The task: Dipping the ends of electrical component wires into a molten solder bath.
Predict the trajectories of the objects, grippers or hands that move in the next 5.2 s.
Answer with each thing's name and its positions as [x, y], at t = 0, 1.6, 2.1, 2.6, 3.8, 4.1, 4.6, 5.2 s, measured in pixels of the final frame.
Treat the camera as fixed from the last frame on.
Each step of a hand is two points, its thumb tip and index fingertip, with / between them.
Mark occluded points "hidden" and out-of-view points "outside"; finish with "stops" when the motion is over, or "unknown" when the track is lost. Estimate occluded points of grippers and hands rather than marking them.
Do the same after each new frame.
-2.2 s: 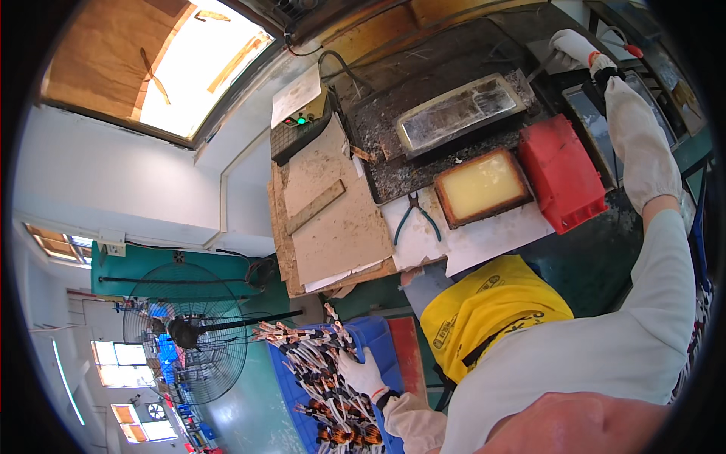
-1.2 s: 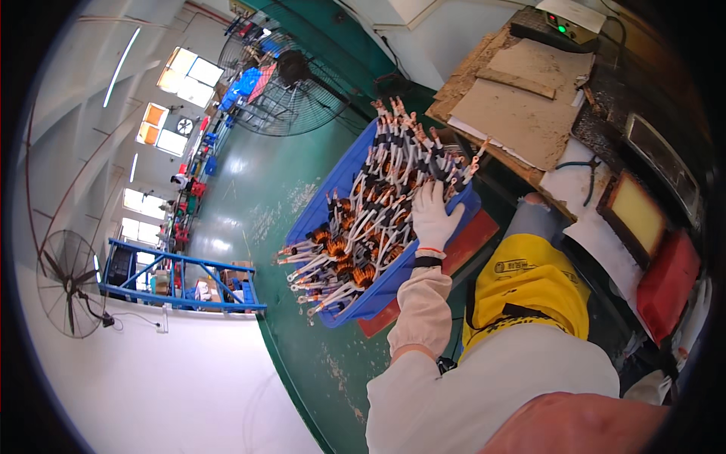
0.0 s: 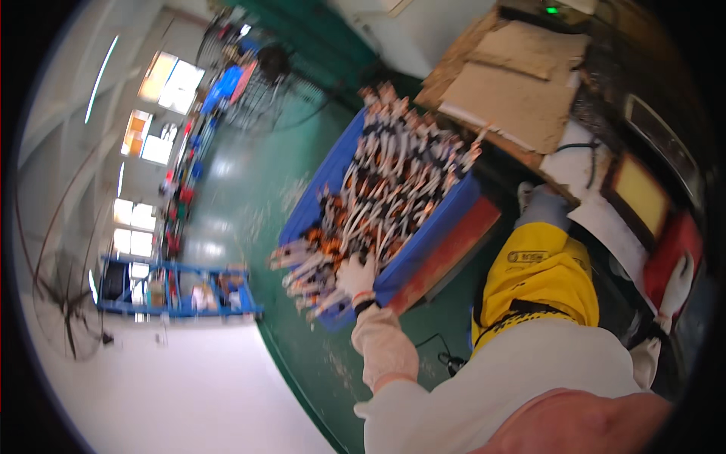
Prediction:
copper coil inductor with white lead wires: hidden [316, 235] [317, 234] [282, 232] [466, 249] [455, 242] [456, 242] [478, 235]
left hand: [372, 255]/[360, 257] [336, 239]/[318, 232] [338, 232]/[321, 241] [292, 222]/[274, 223] [471, 245]/[466, 225] [459, 238]/[447, 216] [462, 235]/[450, 216] [482, 232]/[474, 212]

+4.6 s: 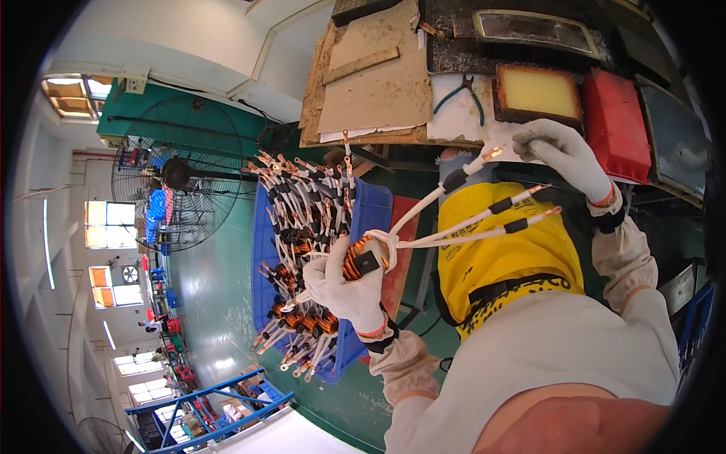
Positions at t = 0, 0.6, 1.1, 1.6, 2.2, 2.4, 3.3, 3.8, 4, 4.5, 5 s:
copper coil inductor with white lead wires: [364, 258] [382, 239] [401, 229] [465, 220] [505, 184] [518, 171] [516, 197] [520, 193] [524, 189] [537, 192] [551, 188]
left hand: [367, 248]/[344, 239] [386, 234]/[362, 223] [412, 221]/[390, 217] [467, 215]/[455, 198] [500, 244]/[503, 219] [428, 212]/[419, 197] [469, 206]/[469, 183] [470, 202]/[460, 180] [458, 192]/[451, 169] [418, 179]/[437, 169] [419, 173]/[437, 164]
right hand: [532, 148]/[516, 136] [486, 215]/[480, 202] [490, 198]/[473, 185] [480, 230]/[461, 184] [495, 203]/[498, 162] [504, 197]/[509, 156] [517, 224]/[510, 175] [522, 214]/[522, 172] [521, 208]/[524, 168] [530, 211]/[537, 173] [550, 209]/[555, 170]

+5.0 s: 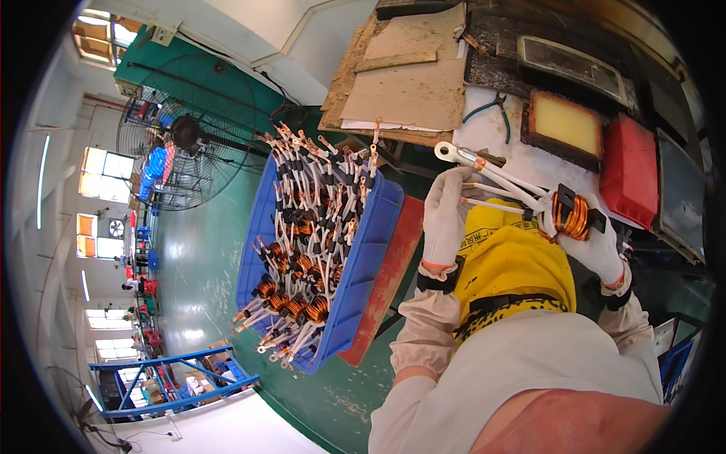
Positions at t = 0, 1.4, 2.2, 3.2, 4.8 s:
copper coil inductor with white lead wires: [568, 213] [641, 165] [641, 162] [640, 160] [636, 115]
left hand: [448, 174]/[465, 170] [612, 145]/[615, 127] [621, 149]/[614, 139] [622, 147]/[614, 140] [418, 250]/[415, 227]
right hand: [561, 234]/[573, 198] [641, 183]/[648, 157] [639, 175]/[648, 155] [639, 173]/[648, 153] [634, 125]/[641, 122]

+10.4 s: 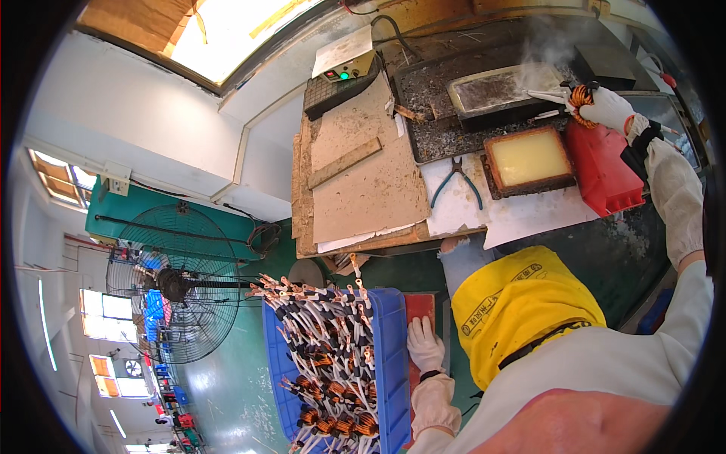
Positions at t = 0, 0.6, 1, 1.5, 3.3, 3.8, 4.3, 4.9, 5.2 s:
copper coil inductor with white lead wires: [582, 99] [584, 99] [591, 105] [596, 106] [587, 95] stops
right hand: [586, 107]/[594, 103] [590, 112]/[596, 104] [596, 119]/[597, 101] [595, 119]/[600, 102] [585, 107]/[599, 99] stops

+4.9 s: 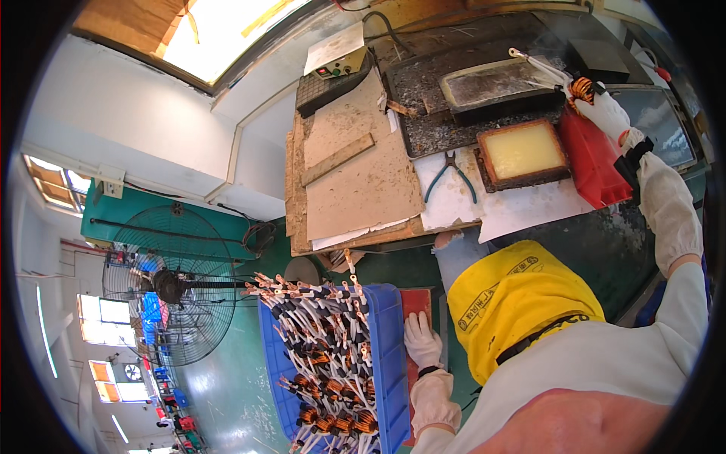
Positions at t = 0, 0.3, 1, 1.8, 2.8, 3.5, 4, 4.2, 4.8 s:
copper coil inductor with white lead wires: [582, 89] [583, 90] [588, 94] [592, 77] [581, 97] [567, 87] [472, 90] [456, 107] [448, 110]
left hand: [433, 331]/[422, 312] [432, 331]/[422, 313] [432, 330]/[422, 312] [432, 330]/[422, 312] [569, 168]/[557, 146] [582, 88]/[549, 79] [487, 101]/[453, 71] [465, 121]/[442, 86] [459, 113]/[436, 93]
right hand: [579, 101]/[593, 93] [578, 102]/[592, 93] [581, 105]/[595, 95] [593, 70]/[596, 91] [594, 93]/[571, 93] [584, 94]/[566, 93] [575, 101]/[562, 109] stops

